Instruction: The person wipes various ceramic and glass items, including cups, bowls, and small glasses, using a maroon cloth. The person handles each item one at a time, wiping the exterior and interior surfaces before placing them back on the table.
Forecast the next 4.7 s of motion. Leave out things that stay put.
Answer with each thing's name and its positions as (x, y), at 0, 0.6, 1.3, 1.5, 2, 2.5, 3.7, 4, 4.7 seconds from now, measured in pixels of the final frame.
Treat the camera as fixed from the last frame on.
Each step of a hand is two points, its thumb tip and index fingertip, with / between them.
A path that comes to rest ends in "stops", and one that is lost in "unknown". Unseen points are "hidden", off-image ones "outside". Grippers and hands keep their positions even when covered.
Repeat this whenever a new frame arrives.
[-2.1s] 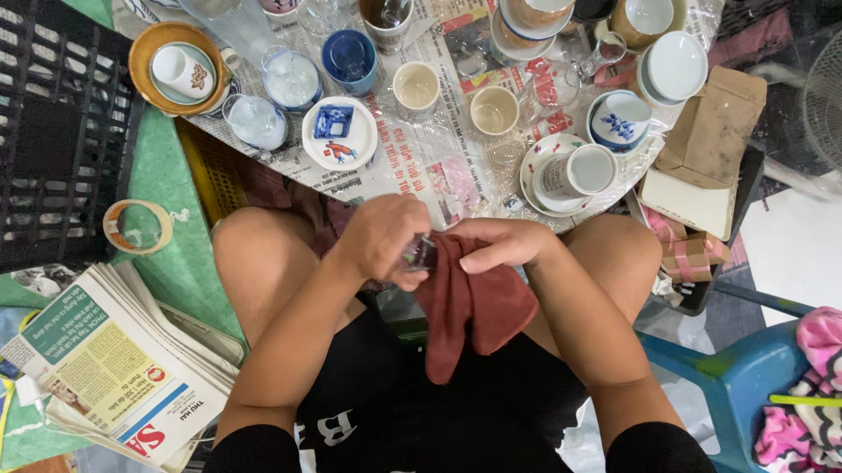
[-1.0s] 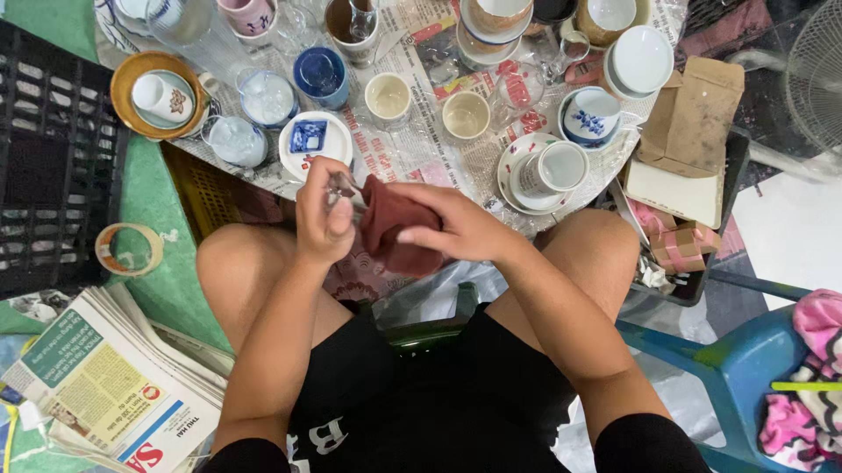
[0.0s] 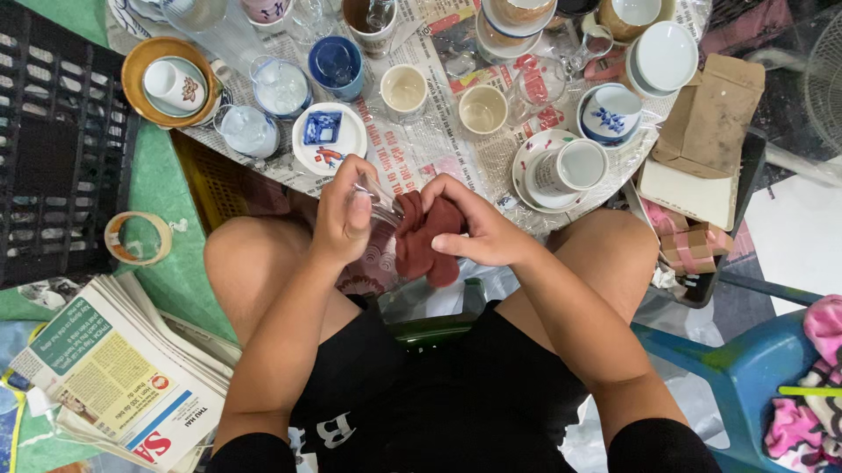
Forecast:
maroon cloth: (424, 239) (422, 246) (418, 204) (428, 212) (419, 256) (421, 223) (431, 241) (454, 197) (433, 241)
small clear glass: (379, 204) (392, 209) (392, 205) (398, 204) (387, 214) (373, 195) (395, 213) (399, 228) (407, 214)
left hand: (367, 197)/(374, 184) (402, 214)/(387, 191) (414, 229)/(398, 184) (417, 225)/(404, 185) (390, 239)/(393, 204) (348, 183)/(366, 176) (365, 190)/(388, 192) (383, 213)/(395, 202) (428, 230)/(405, 200)
right hand: (432, 246)/(425, 209) (419, 235)/(402, 189) (416, 252)/(414, 171) (417, 244)/(419, 206) (436, 241)/(405, 231) (433, 242)/(416, 199) (453, 244)/(435, 211) (474, 194)/(454, 195) (428, 254)/(410, 236)

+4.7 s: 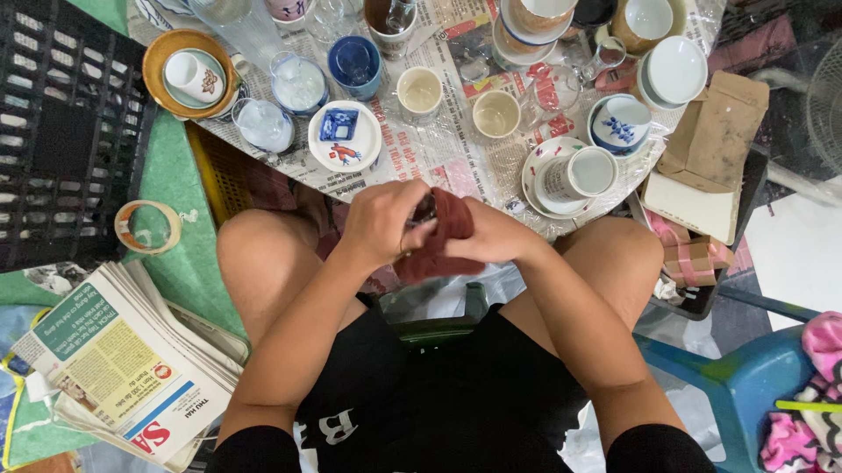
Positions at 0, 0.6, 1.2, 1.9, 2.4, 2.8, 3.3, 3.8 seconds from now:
maroon cloth: (445, 239) (434, 214) (471, 259) (466, 261) (455, 256) (455, 253) (460, 249) (467, 250)
small clear glass: (422, 210) (388, 184) (366, 142) (421, 77) (423, 91) (426, 93) (417, 90) (417, 90)
left hand: (442, 227)/(419, 197) (352, 155)/(383, 170) (383, 138)/(371, 130) (435, 86)/(415, 56) (428, 107)/(410, 65) (429, 115)/(414, 68) (495, 156)/(493, 78) (490, 153)/(485, 81)
right hand: (439, 251)/(422, 233) (449, 221)/(446, 167) (473, 254)/(457, 219) (470, 279)/(445, 247) (457, 271)/(433, 244) (461, 271)/(437, 245) (465, 273)/(435, 236) (469, 271)/(444, 229)

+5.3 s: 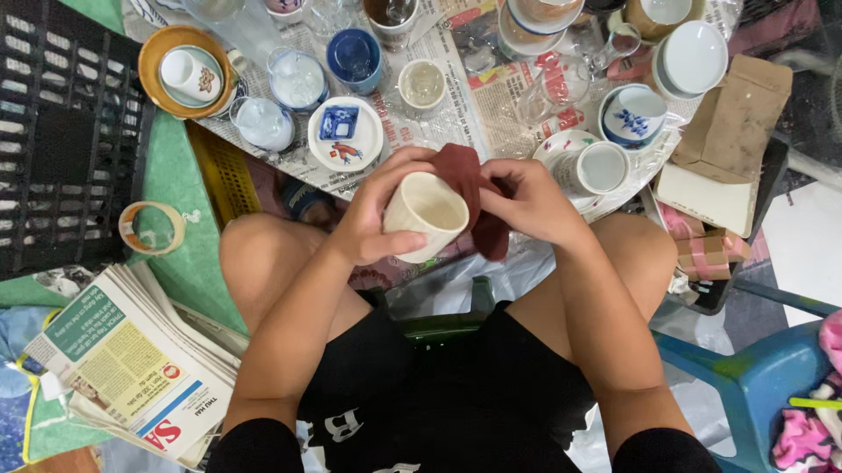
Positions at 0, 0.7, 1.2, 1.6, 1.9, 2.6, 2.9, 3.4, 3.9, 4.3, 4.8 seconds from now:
maroon cloth: (471, 191) (541, 153) (477, 195) (466, 238) (467, 261) (449, 175) (461, 204) (459, 238) (475, 249) (489, 231) (533, 147)
cream ribbed ceramic cup: (426, 215) (426, 183) (424, 192) (440, 214) (433, 223) (409, 185) (431, 199) (433, 196) (440, 209) (437, 203) (413, 177)
left hand: (416, 243)/(435, 173) (432, 204)/(418, 142) (429, 180)/(438, 166) (440, 215)/(440, 182) (429, 237)/(436, 188) (401, 157)/(451, 157) (420, 165)/(453, 168) (432, 194)/(431, 167) (450, 226)/(441, 180) (441, 224)/(434, 174) (388, 192)/(422, 134)
right hand: (477, 195)/(475, 186) (526, 149)/(543, 153) (457, 254)/(472, 231) (461, 268)/(441, 239) (481, 264)/(452, 240) (489, 213)/(467, 171) (474, 211)/(476, 197) (452, 226)/(450, 216) (448, 225)/(440, 218) (451, 251)/(441, 207) (493, 165)/(512, 123)

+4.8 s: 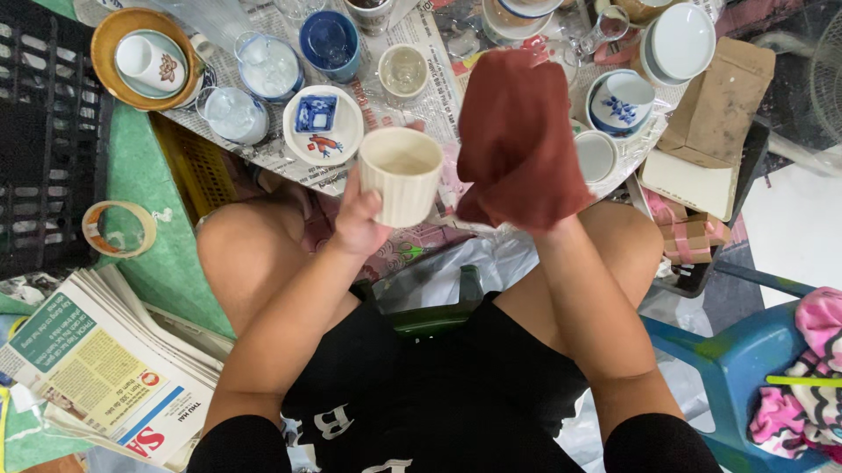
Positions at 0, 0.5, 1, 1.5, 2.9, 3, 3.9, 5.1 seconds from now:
maroon cloth: (521, 142) (456, 156) (500, 131) (484, 132) (447, 180) (426, 219) (408, 185) (420, 196)
cream ribbed ceramic cup: (399, 176) (414, 194) (406, 201) (393, 175) (435, 217) hidden hidden (392, 182)
left hand: (373, 192)/(405, 130) (380, 198)/(432, 163) (379, 215)/(430, 152) (365, 182)/(407, 136) (431, 185)/(455, 180) (461, 215)/(476, 206) (476, 197)/(462, 164) (433, 186)/(415, 141)
right hand: (481, 161)/(499, 117) (474, 159)/(473, 146) (515, 138)/(514, 129) (546, 129)/(548, 117) (478, 193)/(474, 172) (474, 241)/(463, 217) (451, 205)/(486, 190) (443, 217)/(427, 197)

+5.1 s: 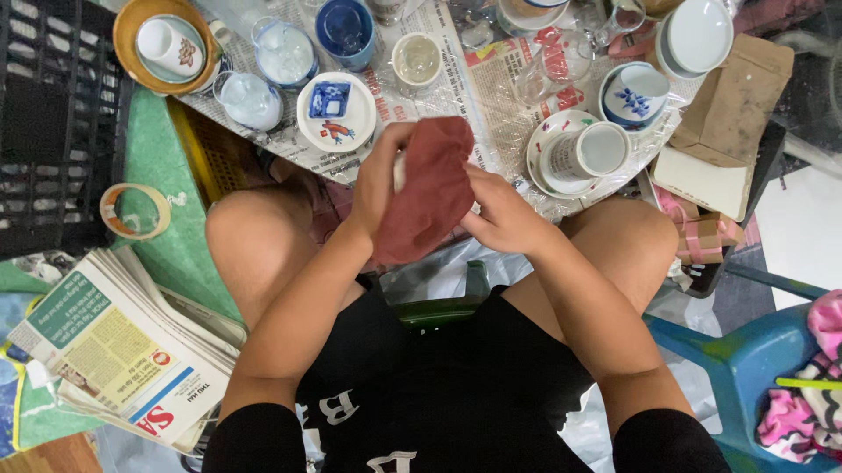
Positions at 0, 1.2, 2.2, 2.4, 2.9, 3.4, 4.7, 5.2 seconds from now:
maroon cloth: (429, 188) (462, 162) (467, 152) (452, 156) (458, 155) (460, 146) stops
cream ribbed ceramic cup: (401, 172) (422, 179) (423, 173) (417, 192) (419, 176) (424, 173) stops
left hand: (443, 178)/(426, 132) (441, 191)/(438, 129) (443, 175)/(432, 122) (418, 143)/(435, 123) (445, 185)/(429, 127) (443, 179)/(431, 120) (445, 183)/(423, 118) (446, 185)/(428, 118)
right hand: (452, 209)/(436, 189) (479, 163)/(468, 158) (495, 158)/(475, 159) (479, 171)/(464, 162) (490, 161)/(469, 152) (488, 168)/(469, 147) (493, 167)/(473, 135) (495, 159)/(474, 139)

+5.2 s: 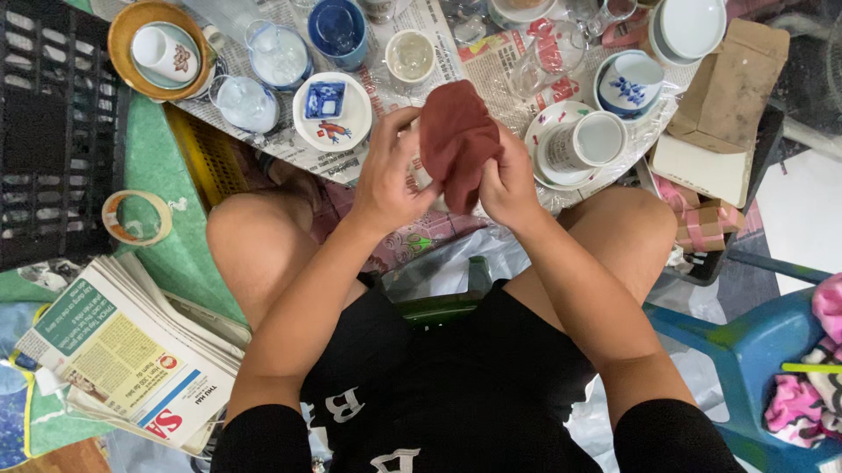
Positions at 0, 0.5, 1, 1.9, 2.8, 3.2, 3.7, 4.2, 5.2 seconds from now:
maroon cloth: (457, 143) (446, 147) (450, 147) (445, 143) (428, 176) (469, 164) (445, 170) (425, 174) (449, 172)
cream ribbed ceramic cup: (421, 171) (417, 154) (413, 152) (407, 147) (415, 183) (435, 176) hidden hidden (409, 178)
left hand: (440, 181)/(419, 114) (436, 166)/(420, 117) (427, 183)/(435, 132) (435, 181)/(398, 91) (440, 178)/(440, 160) (453, 204)/(423, 133) (442, 176)/(431, 145) (433, 179)/(440, 164) (442, 199)/(424, 129)
right hand: (488, 153)/(466, 134) (476, 171)/(463, 156) (480, 163)/(474, 122) (466, 160)/(480, 113) (454, 182)/(446, 137) (439, 182)/(444, 128) (460, 175)/(467, 123) (446, 171)/(439, 135) (471, 140)/(447, 142)

